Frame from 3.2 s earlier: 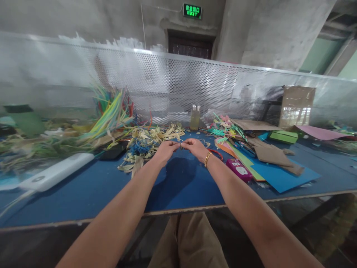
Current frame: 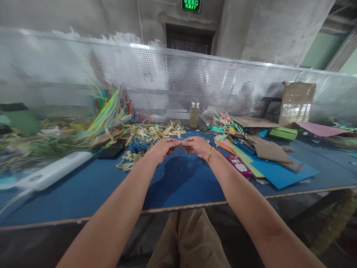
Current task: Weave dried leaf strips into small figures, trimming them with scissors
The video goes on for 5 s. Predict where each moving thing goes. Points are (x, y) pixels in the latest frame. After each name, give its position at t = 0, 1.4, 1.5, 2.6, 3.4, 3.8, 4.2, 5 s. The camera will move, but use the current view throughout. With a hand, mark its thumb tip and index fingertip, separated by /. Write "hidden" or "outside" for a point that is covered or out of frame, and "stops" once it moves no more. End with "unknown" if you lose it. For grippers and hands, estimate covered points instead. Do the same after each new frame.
left hand: (182, 142)/(180, 143) (181, 143)/(180, 145) (182, 144)/(179, 146) (182, 145)/(176, 148) (180, 146)/(179, 147) (182, 144)/(177, 148) (179, 150)/(178, 152) (181, 145)/(179, 146)

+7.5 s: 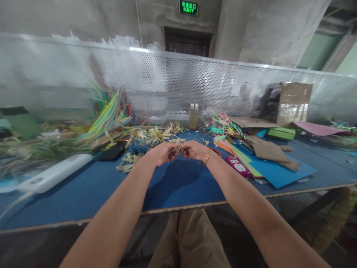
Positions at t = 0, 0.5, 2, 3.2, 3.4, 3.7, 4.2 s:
left hand: (181, 147)/(180, 149) (177, 153)/(176, 153) (180, 146)/(177, 150) stops

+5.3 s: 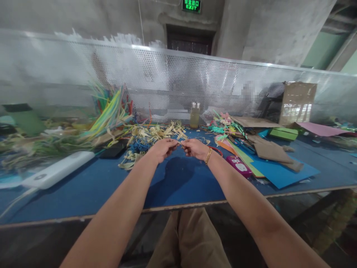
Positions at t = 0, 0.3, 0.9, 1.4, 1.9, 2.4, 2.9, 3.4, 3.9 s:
left hand: (181, 142)/(177, 145) (179, 142)/(176, 144) (182, 145)/(175, 144) (181, 145)/(176, 142) (182, 143)/(178, 143) (172, 136)/(169, 139) (183, 144)/(182, 146) (181, 144)/(181, 148) (174, 137)/(171, 143)
right hand: (179, 143)/(183, 146) (179, 143)/(182, 146) (179, 146)/(183, 147) (182, 144)/(184, 146) (180, 139)/(180, 139) (184, 136)/(185, 138) (182, 138)/(182, 141) (181, 141)/(188, 145) (185, 138)/(192, 142)

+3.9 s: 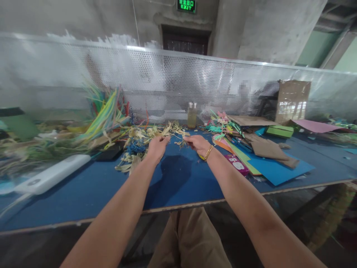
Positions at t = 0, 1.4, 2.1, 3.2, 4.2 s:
left hand: (171, 137)/(168, 143) (178, 141)/(179, 146) (178, 145)/(177, 147) unknown
right hand: (182, 138)/(189, 142) (179, 140)/(186, 145) (180, 146)/(181, 147) stops

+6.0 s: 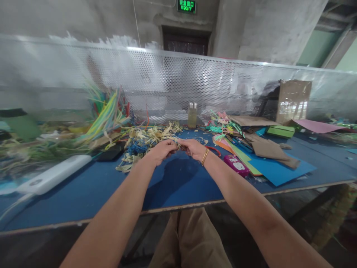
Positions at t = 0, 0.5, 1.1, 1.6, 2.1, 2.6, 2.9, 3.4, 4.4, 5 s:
small woven dried-leaf figure: (178, 144) (182, 139) (182, 141) (181, 141) (175, 146) (169, 144) (165, 141) (173, 146) (181, 141) (181, 142)
left hand: (179, 148)/(174, 149) (176, 153)/(174, 153) (184, 150)/(181, 151) (177, 140)/(177, 142) (178, 143)/(176, 143) (171, 137)/(167, 139) (164, 134)/(162, 137) (176, 140)/(172, 142) (175, 139)/(173, 145) (180, 144)/(176, 147)
right hand: (177, 141)/(180, 145) (183, 136)/(185, 139) (181, 138)/(185, 140) (181, 138)/(186, 141) (175, 145)/(179, 147) (175, 147)/(176, 147) (177, 150)/(179, 150) (175, 145)/(177, 145) (181, 139)/(187, 144) (179, 140)/(186, 144)

